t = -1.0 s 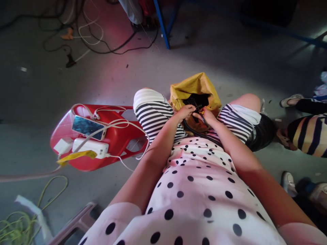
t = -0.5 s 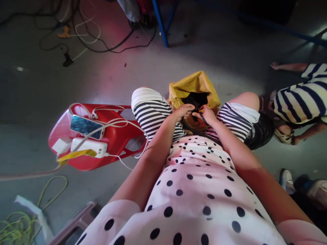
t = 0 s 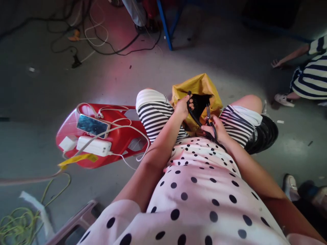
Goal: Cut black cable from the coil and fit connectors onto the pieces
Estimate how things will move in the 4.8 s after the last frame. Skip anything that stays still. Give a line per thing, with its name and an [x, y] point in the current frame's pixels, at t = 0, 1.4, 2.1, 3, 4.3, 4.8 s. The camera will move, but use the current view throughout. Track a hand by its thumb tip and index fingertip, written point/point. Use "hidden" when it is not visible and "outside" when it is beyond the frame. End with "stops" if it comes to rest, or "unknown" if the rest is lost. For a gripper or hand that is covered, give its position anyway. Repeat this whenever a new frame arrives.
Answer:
orange and black scissors: [209, 121] [208, 111] [208, 112] [209, 114] [209, 118] [208, 112]
long black cable: [195, 119] [194, 127] [194, 127] [193, 127] [198, 125] [194, 127]
left hand: [192, 94]/[191, 97] [203, 100]/[199, 101] [200, 101]/[198, 103] [202, 103]/[199, 105] [198, 98]/[195, 102] [202, 102]/[198, 105]
right hand: [197, 126]/[204, 120] [195, 112]/[205, 111] [194, 113]/[206, 110] [196, 113]/[207, 114] [197, 120]/[206, 117] [196, 115]/[205, 114]

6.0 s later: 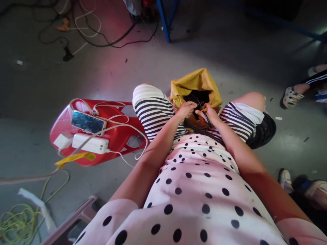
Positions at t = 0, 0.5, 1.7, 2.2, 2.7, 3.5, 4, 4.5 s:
long black cable: [190, 124] [190, 122] [190, 123] [190, 122] [193, 114] [193, 122] stops
left hand: [198, 106]/[196, 107] [195, 103]/[193, 105] [199, 106]/[193, 106] [197, 104]/[192, 105] [189, 93]/[185, 96] [198, 95]/[194, 99] [200, 97]/[197, 100] [202, 100]/[199, 103]
right hand: [193, 112]/[201, 109] [193, 111]/[203, 110] [192, 115]/[202, 111] [190, 108]/[199, 109] [192, 121]/[200, 115] [194, 114]/[204, 111] [191, 110]/[203, 108] [192, 108]/[203, 107]

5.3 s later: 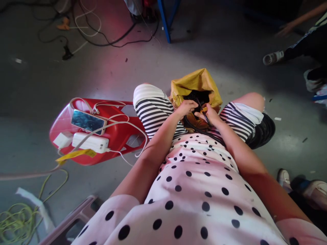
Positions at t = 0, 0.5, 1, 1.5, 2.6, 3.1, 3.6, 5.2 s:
long black cable: [189, 123] [197, 119] [202, 124] [193, 121] [193, 123] [191, 123] [190, 125] [189, 126]
left hand: [200, 106]/[197, 107] [195, 97]/[194, 99] [203, 103]/[203, 107] [196, 89]/[191, 94] [203, 98]/[200, 100] [202, 102]/[198, 105] [197, 106]/[196, 108] [197, 95]/[193, 101]
right hand: [191, 113]/[201, 109] [195, 113]/[206, 111] [200, 110]/[207, 111] [194, 110]/[205, 108] [193, 109]/[203, 106] unknown

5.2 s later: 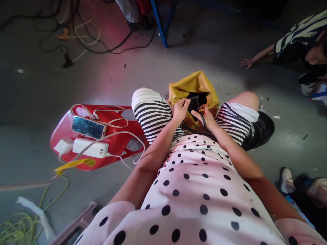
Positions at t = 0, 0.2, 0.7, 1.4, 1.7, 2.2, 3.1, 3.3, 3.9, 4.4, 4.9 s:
left hand: [195, 97]/[191, 103] [193, 100]/[191, 103] [194, 101]/[193, 102] [194, 104]/[196, 104] [195, 107]/[196, 107] [196, 109]/[195, 109] [192, 97]/[189, 103] [194, 98]/[191, 104] [198, 103]/[194, 106] [199, 107]/[195, 108] [191, 100]/[190, 104]

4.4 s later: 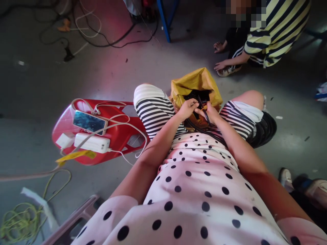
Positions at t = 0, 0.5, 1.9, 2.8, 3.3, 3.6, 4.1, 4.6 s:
left hand: [201, 105]/[197, 106] [193, 97]/[192, 102] [201, 102]/[195, 104] [198, 101]/[195, 105] [194, 96]/[193, 102] [196, 99]/[194, 102] [201, 101]/[197, 104] [202, 105]/[198, 108]
right hand: [191, 110]/[201, 106] [193, 107]/[203, 106] [193, 111]/[201, 110] [193, 106]/[201, 107] [197, 101]/[203, 105] [193, 111]/[200, 110] stops

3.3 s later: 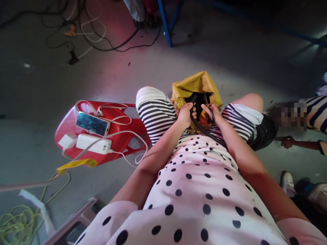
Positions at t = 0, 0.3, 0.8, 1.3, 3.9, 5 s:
left hand: [195, 99]/[194, 104] [197, 102]/[195, 105] [202, 103]/[197, 107] [202, 107]/[198, 110] [201, 106]/[197, 106] [197, 101]/[195, 103]
right hand: [198, 103]/[203, 107] [194, 113]/[201, 112] [193, 114]/[201, 111] [193, 114]/[203, 111] [194, 114]/[204, 112] [198, 101]/[206, 105]

